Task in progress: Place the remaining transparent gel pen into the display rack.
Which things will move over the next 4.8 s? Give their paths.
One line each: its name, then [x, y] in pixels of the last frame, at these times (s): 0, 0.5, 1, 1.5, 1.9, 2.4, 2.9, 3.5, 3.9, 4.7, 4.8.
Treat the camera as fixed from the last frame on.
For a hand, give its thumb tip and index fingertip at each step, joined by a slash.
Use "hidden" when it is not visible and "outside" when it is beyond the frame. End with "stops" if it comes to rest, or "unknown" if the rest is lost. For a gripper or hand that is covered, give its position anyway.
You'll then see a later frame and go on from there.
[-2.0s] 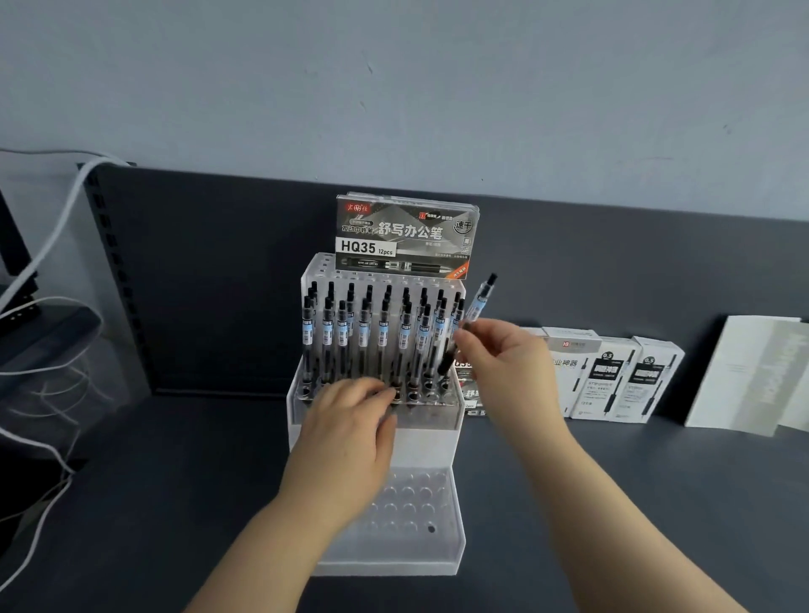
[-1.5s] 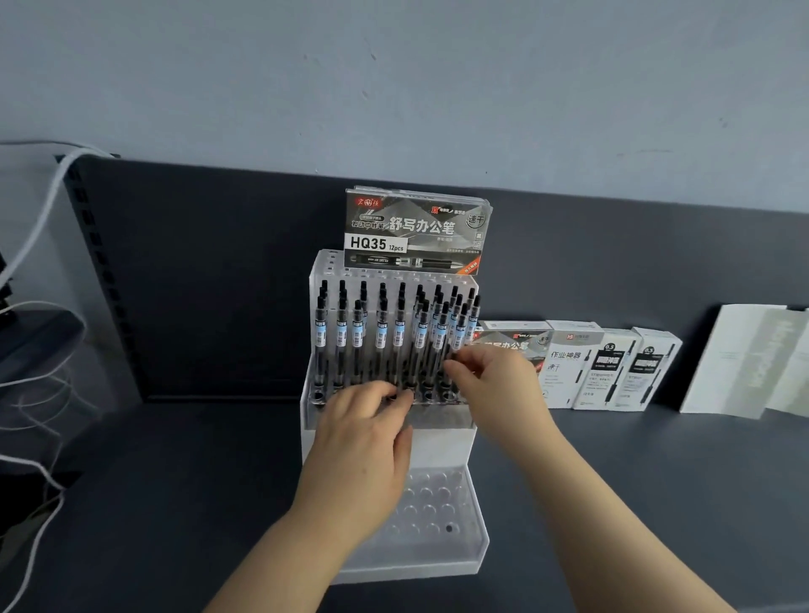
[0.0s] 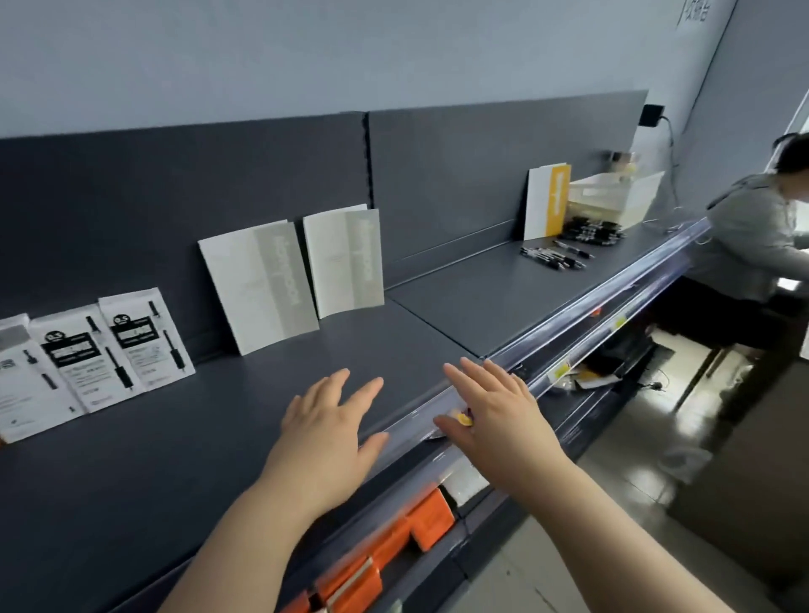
bunch of transparent gel pens: [552, 258] [552, 258] [552, 258] [558, 255] [559, 249] [539, 248] [485, 360] outside outside hidden hidden
transparent gel pen: hidden hidden hidden hidden hidden hidden hidden [270, 584] outside outside outside
left hand: [387, 418]/[379, 359] [501, 317]/[489, 291] [554, 275]/[540, 259] [557, 247]/[534, 250] [565, 244]/[562, 244] [545, 245]/[541, 243] [478, 348]/[470, 339] outside outside unknown
right hand: [433, 405]/[441, 349] [534, 313]/[534, 285] [572, 259]/[570, 248] [565, 251]/[556, 243] [562, 251]/[544, 236] [547, 248]/[535, 243] [494, 343]/[501, 362] [243, 609]/outside outside outside outside

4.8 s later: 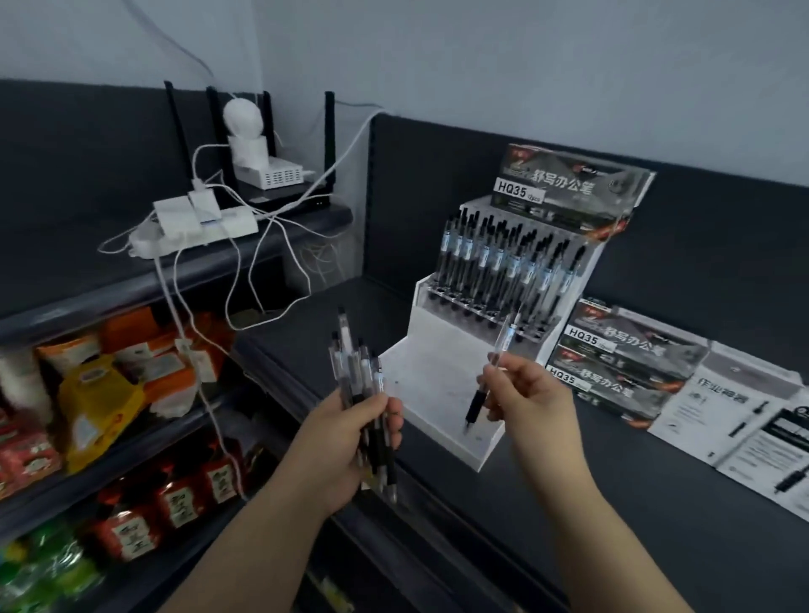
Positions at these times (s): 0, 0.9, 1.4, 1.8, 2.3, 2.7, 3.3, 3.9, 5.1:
bunch of transparent gel pens: [365, 404] [440, 318] [417, 305] [386, 298] [363, 280] [354, 278] [354, 286] [352, 283] [363, 280]
transparent gel pen: [493, 369] [558, 297] [553, 299] [538, 284] stops
transparent gel pen: hidden hidden hidden [390, 316] [449, 228] [440, 258] stops
transparent gel pen: hidden hidden hidden hidden hidden hidden [357, 293] [449, 240] [437, 250]
left hand: [387, 398]/[395, 390] [457, 317]/[465, 312] [436, 308]/[443, 304] [403, 299]/[414, 300] [381, 284]/[390, 276] [369, 275]/[382, 270] [373, 283]/[387, 279] [369, 283]/[379, 276] [384, 281]/[394, 275]
right hand: [487, 366]/[483, 360] [548, 302]/[551, 307] [546, 306]/[562, 301] [392, 311]/[387, 308] [444, 238]/[444, 234] [433, 263]/[439, 262] [364, 298]/[361, 298] [449, 254]/[450, 254] [370, 300]/[370, 291]

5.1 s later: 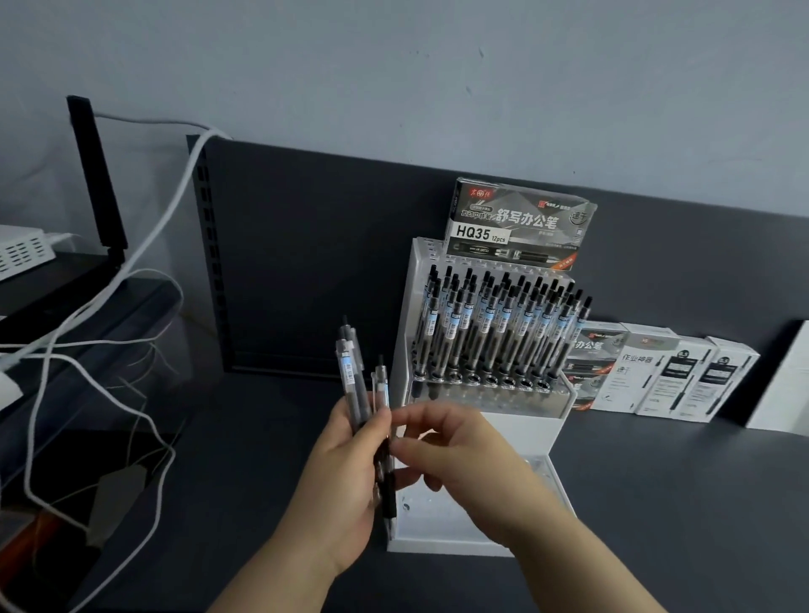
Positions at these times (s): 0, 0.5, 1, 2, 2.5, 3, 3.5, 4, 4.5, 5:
bunch of transparent gel pens: [360, 417] [363, 398] [363, 401] [388, 412] [391, 398] [416, 386] [453, 393] [424, 381] hidden hidden
transparent gel pen: [386, 442] [497, 324] [470, 336] stops
transparent gel pen: hidden hidden hidden [521, 319] [488, 343] stops
transparent gel pen: hidden hidden hidden hidden hidden hidden [492, 392] [525, 337] [508, 345] [505, 343]
transparent gel pen: hidden hidden hidden hidden hidden hidden hidden hidden [431, 390] [473, 403]
left hand: [389, 403]/[402, 389] [393, 400]/[398, 403] [378, 389]/[394, 398] [403, 408]/[431, 408] [403, 393]/[429, 394] [430, 388]/[457, 386] [479, 403]/[501, 411] [433, 381]/[440, 410] [428, 395]/[450, 407] [461, 406]/[495, 426]
right hand: [387, 443]/[378, 429] [480, 334]/[485, 336] [459, 348]/[463, 342] [501, 320]/[501, 329] [470, 353]/[482, 363] [466, 361]/[490, 369] [472, 398]/[473, 419] [514, 336]/[505, 331] [501, 352]/[492, 362] [463, 410]/[458, 431]

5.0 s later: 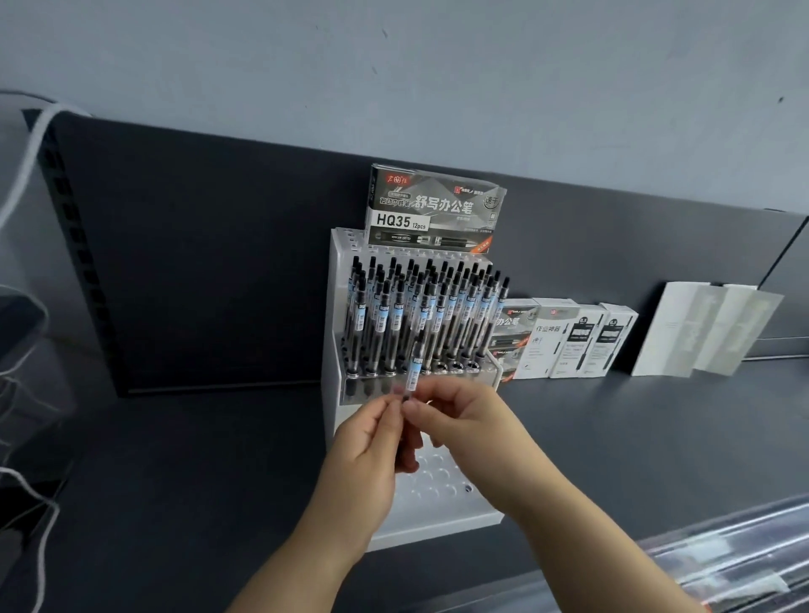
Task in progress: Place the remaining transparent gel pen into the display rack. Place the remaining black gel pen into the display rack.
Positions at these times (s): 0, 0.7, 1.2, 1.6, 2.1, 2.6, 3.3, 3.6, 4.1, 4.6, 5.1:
transparent gel pen: [410, 394] [456, 331] [452, 331] hidden hidden hidden hidden hidden hidden hidden hidden
left hand: [398, 399]/[433, 414] [417, 457]/[431, 437] [422, 467]/[434, 445] [636, 488]/[618, 441] outside outside outside outside outside outside outside
right hand: [401, 403]/[398, 424] [450, 336]/[443, 343] [453, 351]/[453, 339] [630, 471]/[621, 420] outside outside outside outside outside outside outside

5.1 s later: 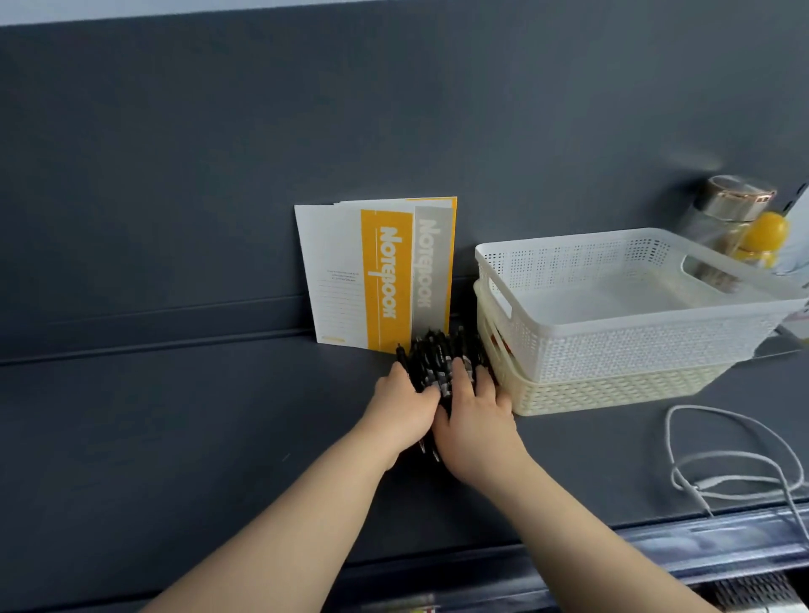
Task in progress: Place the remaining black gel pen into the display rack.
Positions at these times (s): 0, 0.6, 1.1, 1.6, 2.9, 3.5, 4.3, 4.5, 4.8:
pile of black gel pens: [437, 379] [373, 413] [365, 426] [372, 425] [238, 513] hidden hidden hidden hidden
bunch of black gel pens: hidden hidden hidden [298, 423] outside hidden hidden hidden hidden
left hand: [438, 378]/[418, 364] [367, 396]/[362, 396] [345, 412]/[328, 413] [308, 408]/[303, 414] outside unknown
right hand: [437, 397]/[458, 349] [372, 421]/[386, 378] [403, 413]/[419, 365] [410, 406]/[421, 346] outside unknown

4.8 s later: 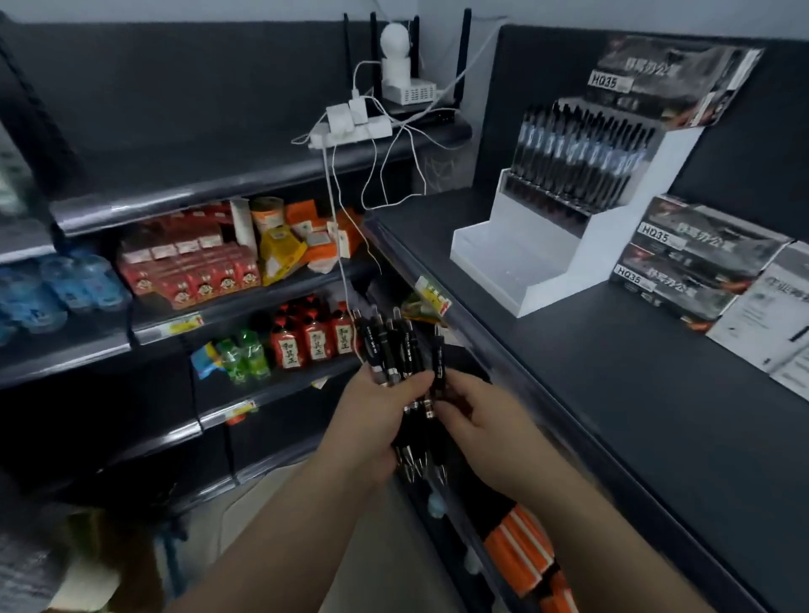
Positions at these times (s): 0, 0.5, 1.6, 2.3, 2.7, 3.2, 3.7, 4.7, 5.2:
bunch of black gel pens: [402, 394] [408, 298] [440, 222] [438, 213] [437, 205] [431, 198] [431, 212] stops
black gel pen: [439, 394] [492, 256] [482, 190] [469, 177] stops
black gel pen: hidden hidden hidden hidden [442, 195] [471, 184] [501, 197] [474, 179] [474, 179]
black gel pen: hidden hidden hidden hidden hidden hidden hidden [444, 208] [526, 198]
left hand: [430, 374]/[427, 360] [426, 282]/[434, 284] [457, 215]/[460, 216] [455, 206]/[464, 211] [453, 199]/[465, 201] [452, 193]/[455, 188] [449, 201]/[452, 205] [456, 197]/[462, 198] [457, 189]/[458, 199]
right hand: [432, 397]/[412, 383] [490, 270]/[489, 268] [491, 204]/[494, 204] [471, 203]/[470, 206] [449, 208]/[438, 206] [479, 187]/[489, 180] [503, 204]/[510, 208] [443, 203]/[444, 202] [520, 193]/[535, 195]

